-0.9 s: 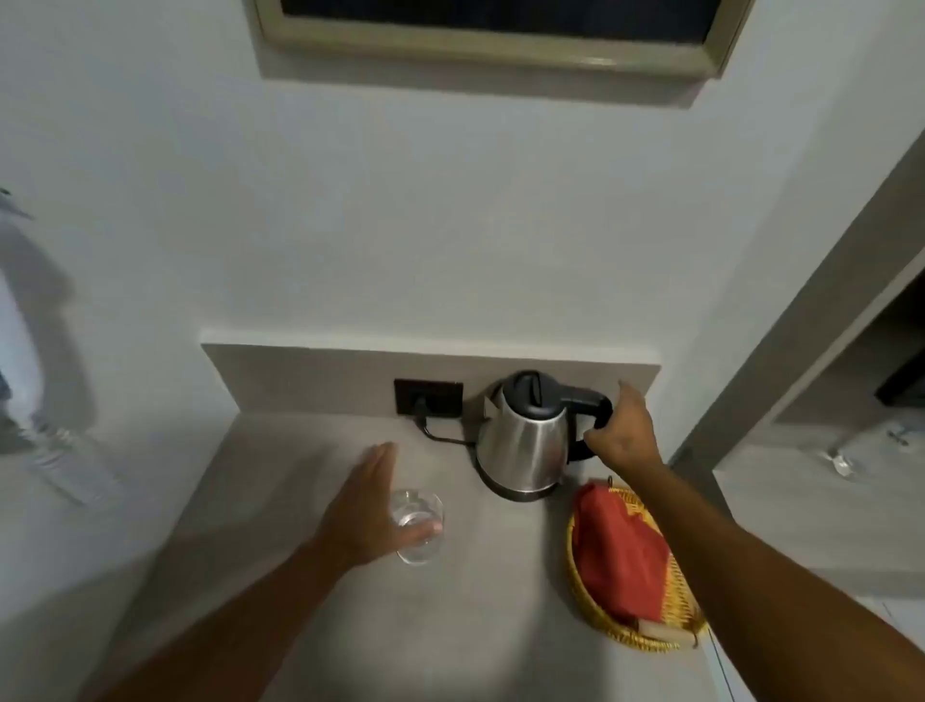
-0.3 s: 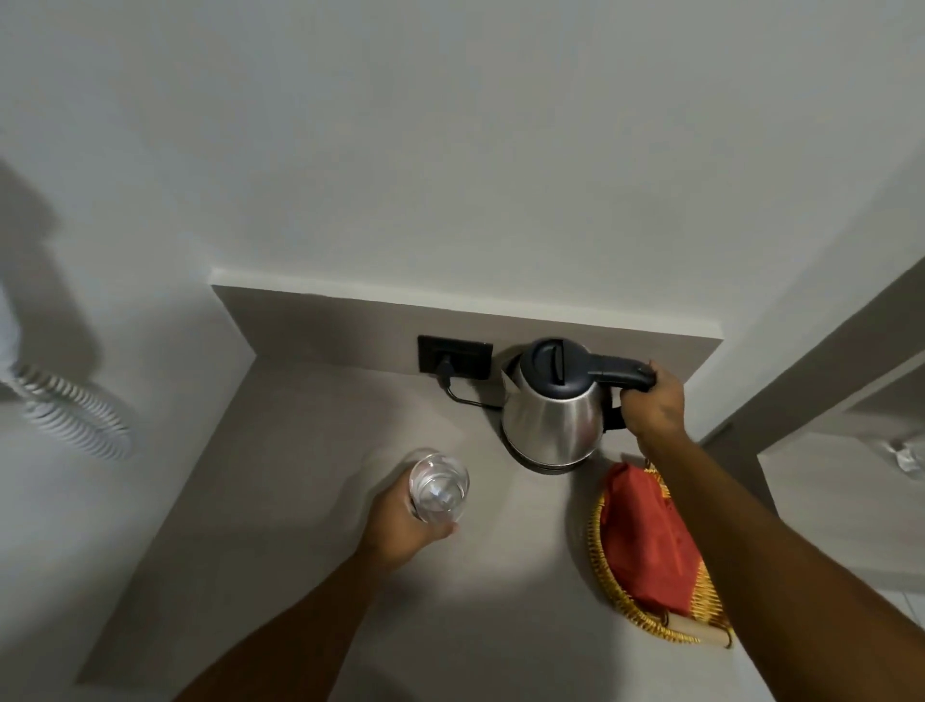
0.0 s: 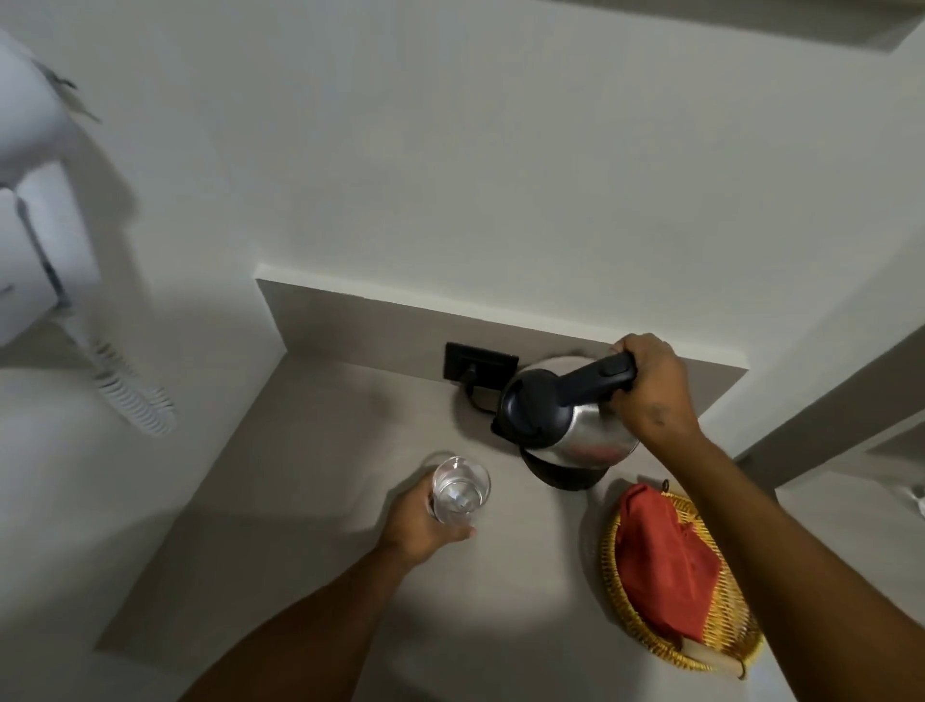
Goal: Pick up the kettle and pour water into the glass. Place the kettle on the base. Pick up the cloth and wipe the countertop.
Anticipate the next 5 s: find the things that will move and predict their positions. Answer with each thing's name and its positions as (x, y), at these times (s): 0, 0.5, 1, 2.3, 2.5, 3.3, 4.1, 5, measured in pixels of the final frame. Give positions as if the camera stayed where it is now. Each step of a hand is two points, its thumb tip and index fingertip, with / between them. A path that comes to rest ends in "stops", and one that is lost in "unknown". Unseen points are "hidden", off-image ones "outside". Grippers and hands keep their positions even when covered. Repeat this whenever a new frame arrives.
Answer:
steel electric kettle: (568, 412) (531, 420) (545, 407) (533, 428) (551, 436) (584, 423) stops
clear drinking glass: (458, 491) (460, 490) (468, 490) (461, 490) (463, 490) (460, 491) (459, 491) (434, 477)
red cloth: (666, 564) (666, 564) (666, 564) (666, 564) (666, 564) (666, 564) (666, 551) (475, 559)
left hand: (475, 541)/(457, 477) (476, 543)/(460, 481) (479, 542)/(460, 480) (473, 541)/(458, 481) (474, 541)/(456, 484) (478, 546)/(461, 486) (467, 534)/(430, 466) (461, 504)/(437, 454)
right hand: (611, 392)/(610, 373) (524, 390)/(522, 376) (541, 371)/(534, 367) (549, 382)/(541, 375) (599, 405)/(588, 390) (656, 422)/(652, 393) (631, 534)/(673, 519) (431, 580)/(437, 541)

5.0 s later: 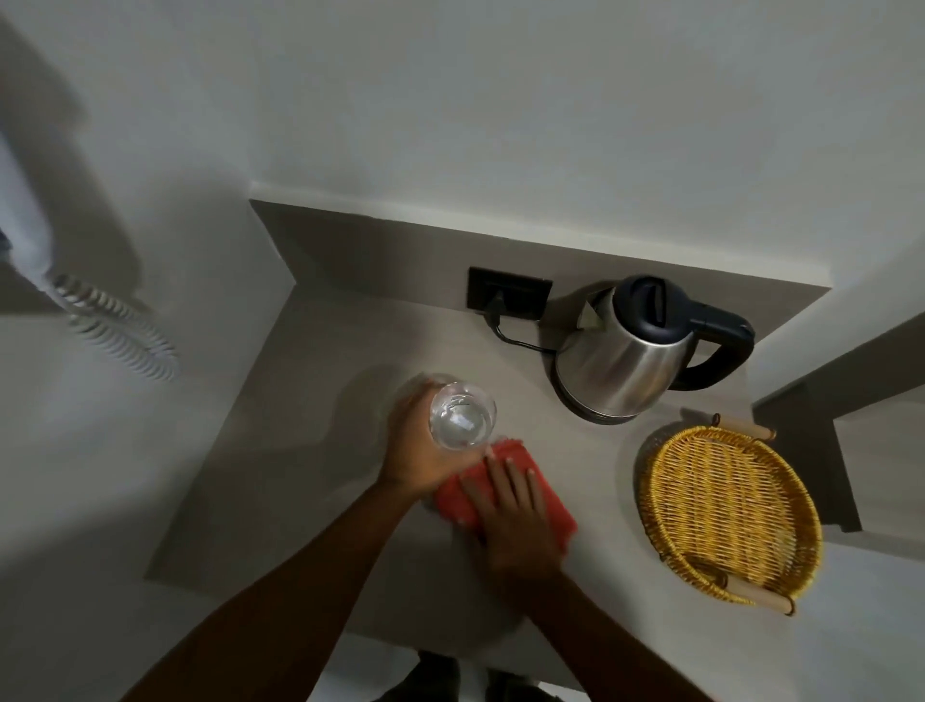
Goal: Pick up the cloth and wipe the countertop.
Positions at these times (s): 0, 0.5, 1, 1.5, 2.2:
clear drinking glass: (461, 417) (434, 389) (459, 414) (485, 425) (481, 426)
red cloth: (506, 495) (507, 517) (579, 467) (573, 463) (712, 496)
left hand: (491, 444)/(464, 392) (464, 424)/(431, 367) (484, 458)/(465, 393) (508, 465)/(484, 396) (495, 470)/(462, 404)
right hand: (462, 517)/(466, 478) (468, 542)/(469, 497) (543, 462)/(558, 432) (542, 465)/(559, 432) (676, 468)/(705, 451)

